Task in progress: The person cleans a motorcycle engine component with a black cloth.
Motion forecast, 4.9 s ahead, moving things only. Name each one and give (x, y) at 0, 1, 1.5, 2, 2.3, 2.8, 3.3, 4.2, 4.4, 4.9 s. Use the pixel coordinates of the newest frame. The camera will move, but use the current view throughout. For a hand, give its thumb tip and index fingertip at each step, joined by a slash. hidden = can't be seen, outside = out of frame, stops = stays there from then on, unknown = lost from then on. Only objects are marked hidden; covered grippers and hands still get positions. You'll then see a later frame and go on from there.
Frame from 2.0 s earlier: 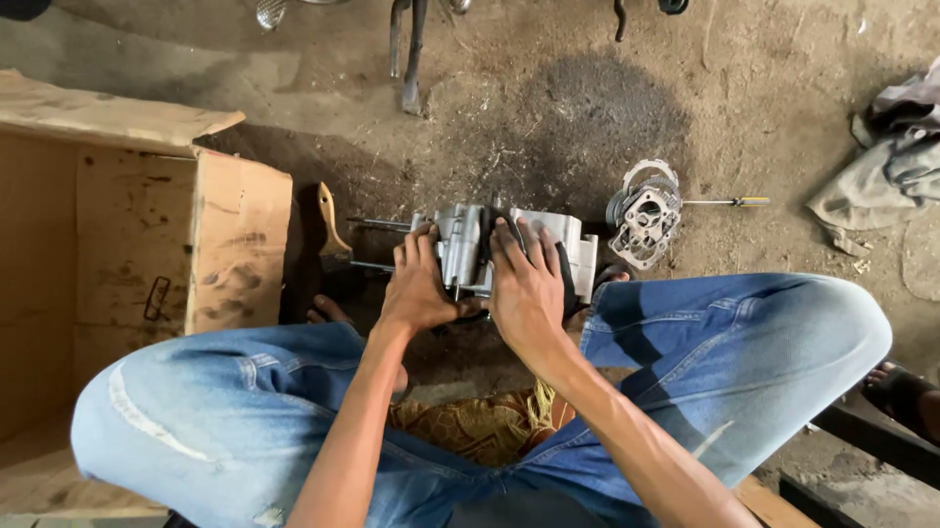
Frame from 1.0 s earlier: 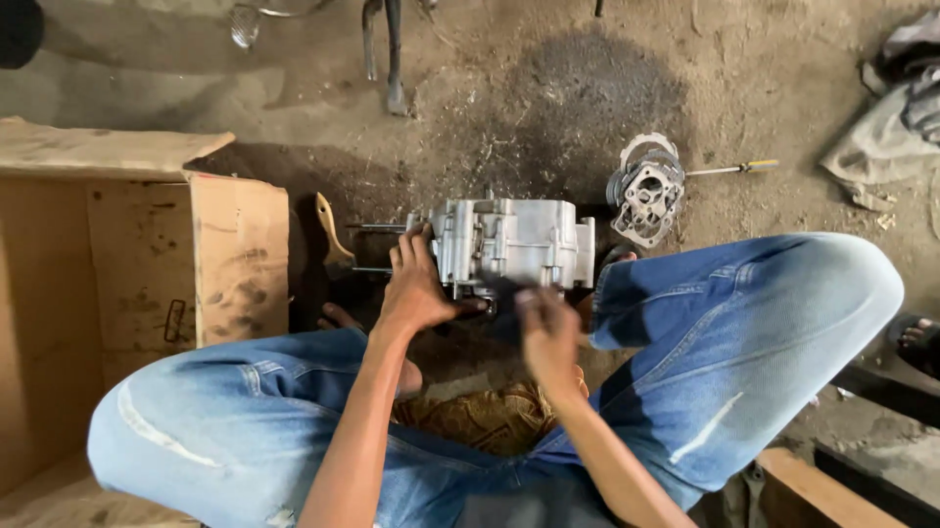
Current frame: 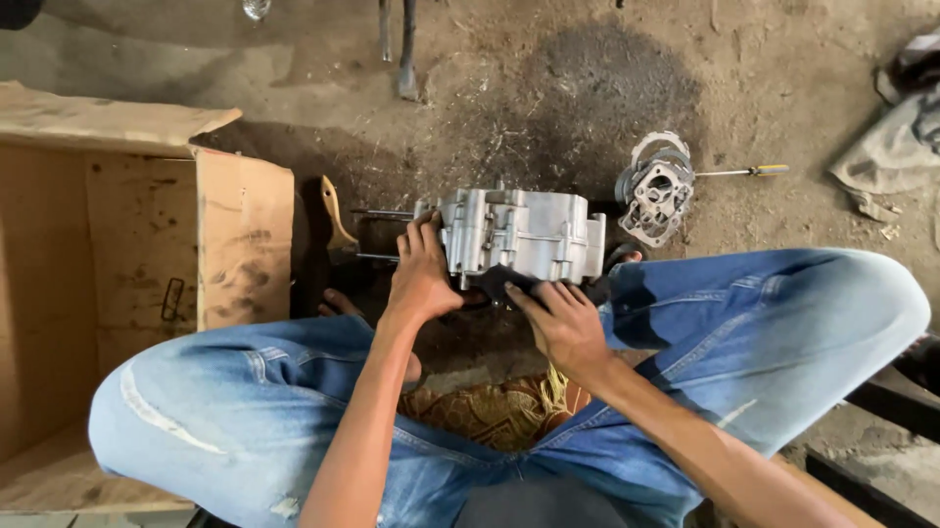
black cloth: (502, 283) (494, 290) (474, 328) (459, 312) (464, 333) (456, 303) (444, 334) (439, 337) (442, 359) (436, 326)
left hand: (462, 296)/(431, 215) (454, 297)/(433, 214) (457, 289)/(433, 215) (464, 270)/(431, 215) (453, 292)/(431, 218) (457, 289)/(431, 214) (450, 273)/(431, 219) (468, 283)/(433, 213) (459, 289)/(432, 217) (470, 271)/(431, 212)
right hand: (532, 311)/(513, 281) (522, 313)/(501, 284) (490, 320)/(487, 306) (455, 316)/(469, 278) (488, 337)/(487, 314) (464, 290)/(472, 282) (468, 288)/(471, 289) (475, 290)/(463, 292) (469, 321)/(461, 318) (470, 281)/(474, 284)

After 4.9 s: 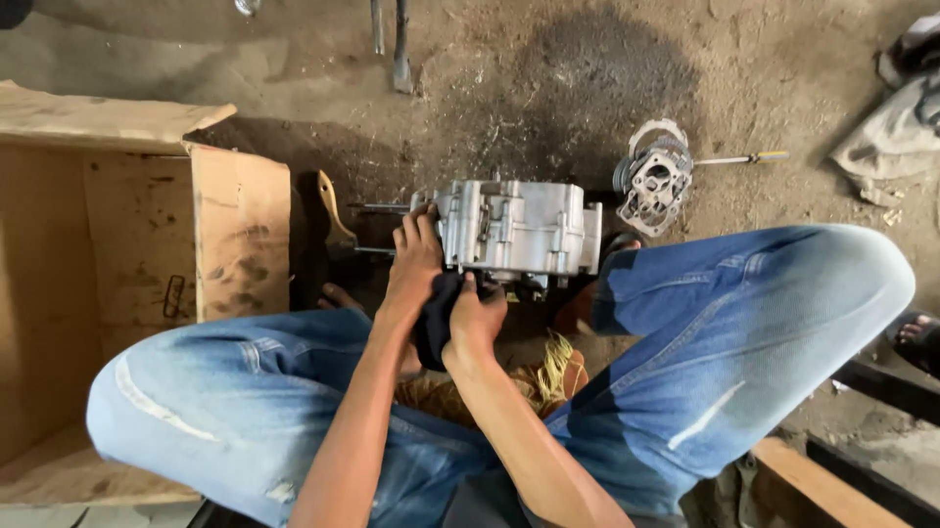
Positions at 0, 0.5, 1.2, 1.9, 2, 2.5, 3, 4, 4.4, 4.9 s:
black cloth: (435, 320) (479, 319) (470, 319) (525, 291) (505, 280) (566, 293) (576, 251) (573, 293) (527, 245) (516, 294)
left hand: (467, 264)/(427, 206) (463, 257)/(429, 203) (459, 262)/(427, 206) (460, 280)/(428, 207) (455, 279)/(426, 209) (460, 283)/(425, 216) stops
right hand: (468, 274)/(472, 278) (488, 303)/(500, 298) (474, 299)/(480, 285) (537, 291)/(541, 268) (501, 296)/(501, 274) (578, 297)/(557, 273) (501, 269)/(491, 253) (626, 227)/(622, 220) (523, 282)/(507, 247) (531, 263)/(519, 255)

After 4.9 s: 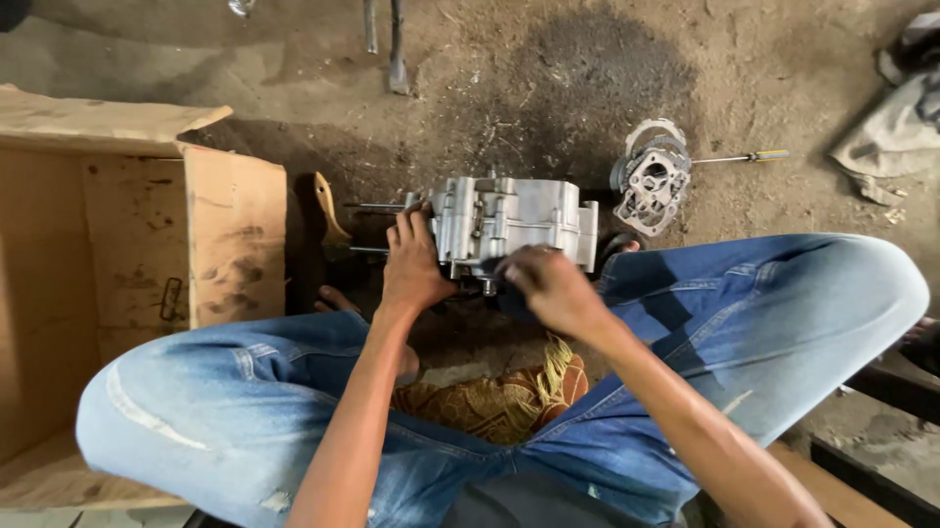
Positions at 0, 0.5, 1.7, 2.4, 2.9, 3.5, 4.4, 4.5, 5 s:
black cloth: (513, 293) (488, 214) (503, 284) (448, 255) (454, 260) (446, 219) (498, 185) (480, 188) (578, 306)
left hand: (459, 284)/(424, 209) (452, 285)/(418, 214) (451, 288)/(422, 210) (449, 278)/(424, 208) (448, 281)/(428, 210) (450, 289)/(414, 212) (424, 262)/(415, 204) (418, 252)/(418, 209) (419, 254)/(419, 217)
right hand: (528, 262)/(515, 254) (507, 224)/(488, 200) (493, 206)/(448, 180) (474, 275)/(448, 267) (477, 266)/(444, 265) (492, 225)/(482, 191) (528, 224)/(510, 207) (498, 239)/(477, 216) (579, 286)/(565, 280)

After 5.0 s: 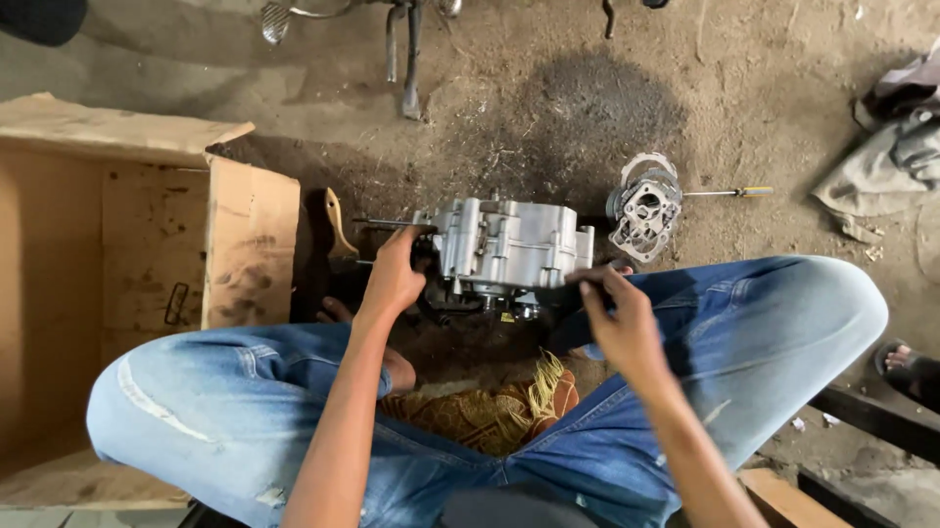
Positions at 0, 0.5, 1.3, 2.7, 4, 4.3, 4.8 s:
black cloth: (570, 314) (547, 281) (528, 242) (547, 288) (515, 226) (518, 212) (514, 259)
left hand: (421, 263)/(422, 228) (460, 310)/(434, 217) (479, 301)/(431, 216) stops
right hand: (571, 295)/(558, 289) (495, 267)/(480, 241) (527, 271)/(500, 234) (519, 231)/(485, 209) (512, 269)/(515, 221) (516, 241)/(514, 196) (510, 294)/(516, 249)

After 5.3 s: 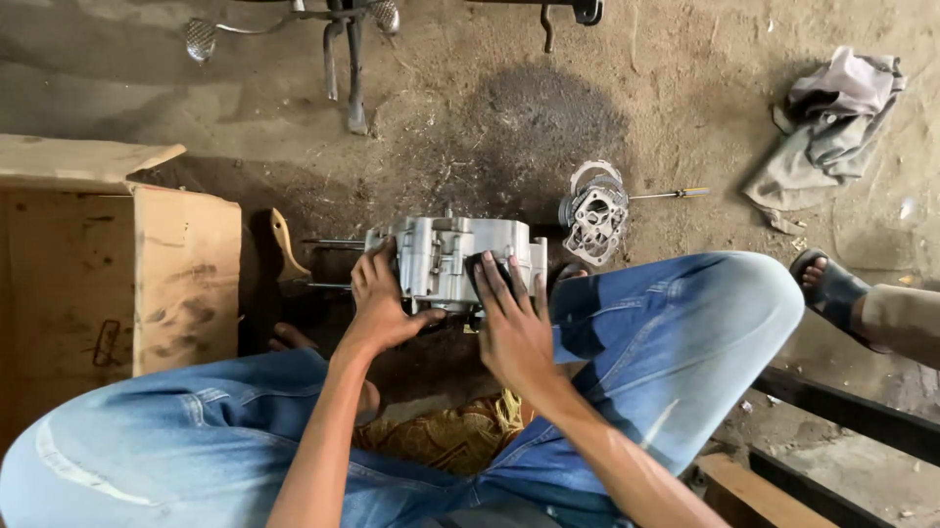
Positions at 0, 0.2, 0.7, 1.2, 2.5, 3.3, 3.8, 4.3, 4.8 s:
black cloth: (485, 273) (483, 280) (468, 268) (474, 275) (513, 330) (462, 262) (482, 304) (515, 305) (521, 305)
right hand: (490, 325)/(480, 266) (512, 316)/(476, 277) (474, 299)/(465, 260) (477, 309)/(468, 266) (552, 317)/(547, 299) (476, 297)/(469, 253) (504, 299)/(498, 285) (457, 311)/(440, 268) (547, 244)/(544, 220)

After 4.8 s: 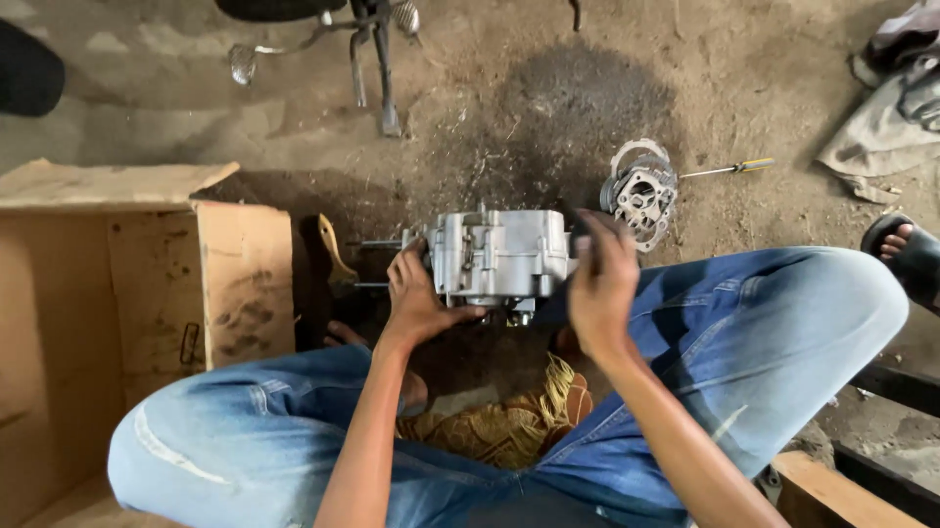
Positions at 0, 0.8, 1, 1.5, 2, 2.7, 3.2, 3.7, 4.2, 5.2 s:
black cloth: (558, 301) (549, 288) (530, 308) (562, 295) (595, 297) (562, 292) (537, 293) (571, 317) (539, 300) (549, 327)
right hand: (584, 237)/(580, 213) (501, 313)/(486, 274) (526, 336)/(508, 314) (514, 322)/(492, 287) (643, 253)/(641, 240) (581, 298)/(577, 273) (546, 316)/(541, 278) (601, 308)/(595, 277) (547, 321)/(544, 281) (564, 316)/(553, 288)

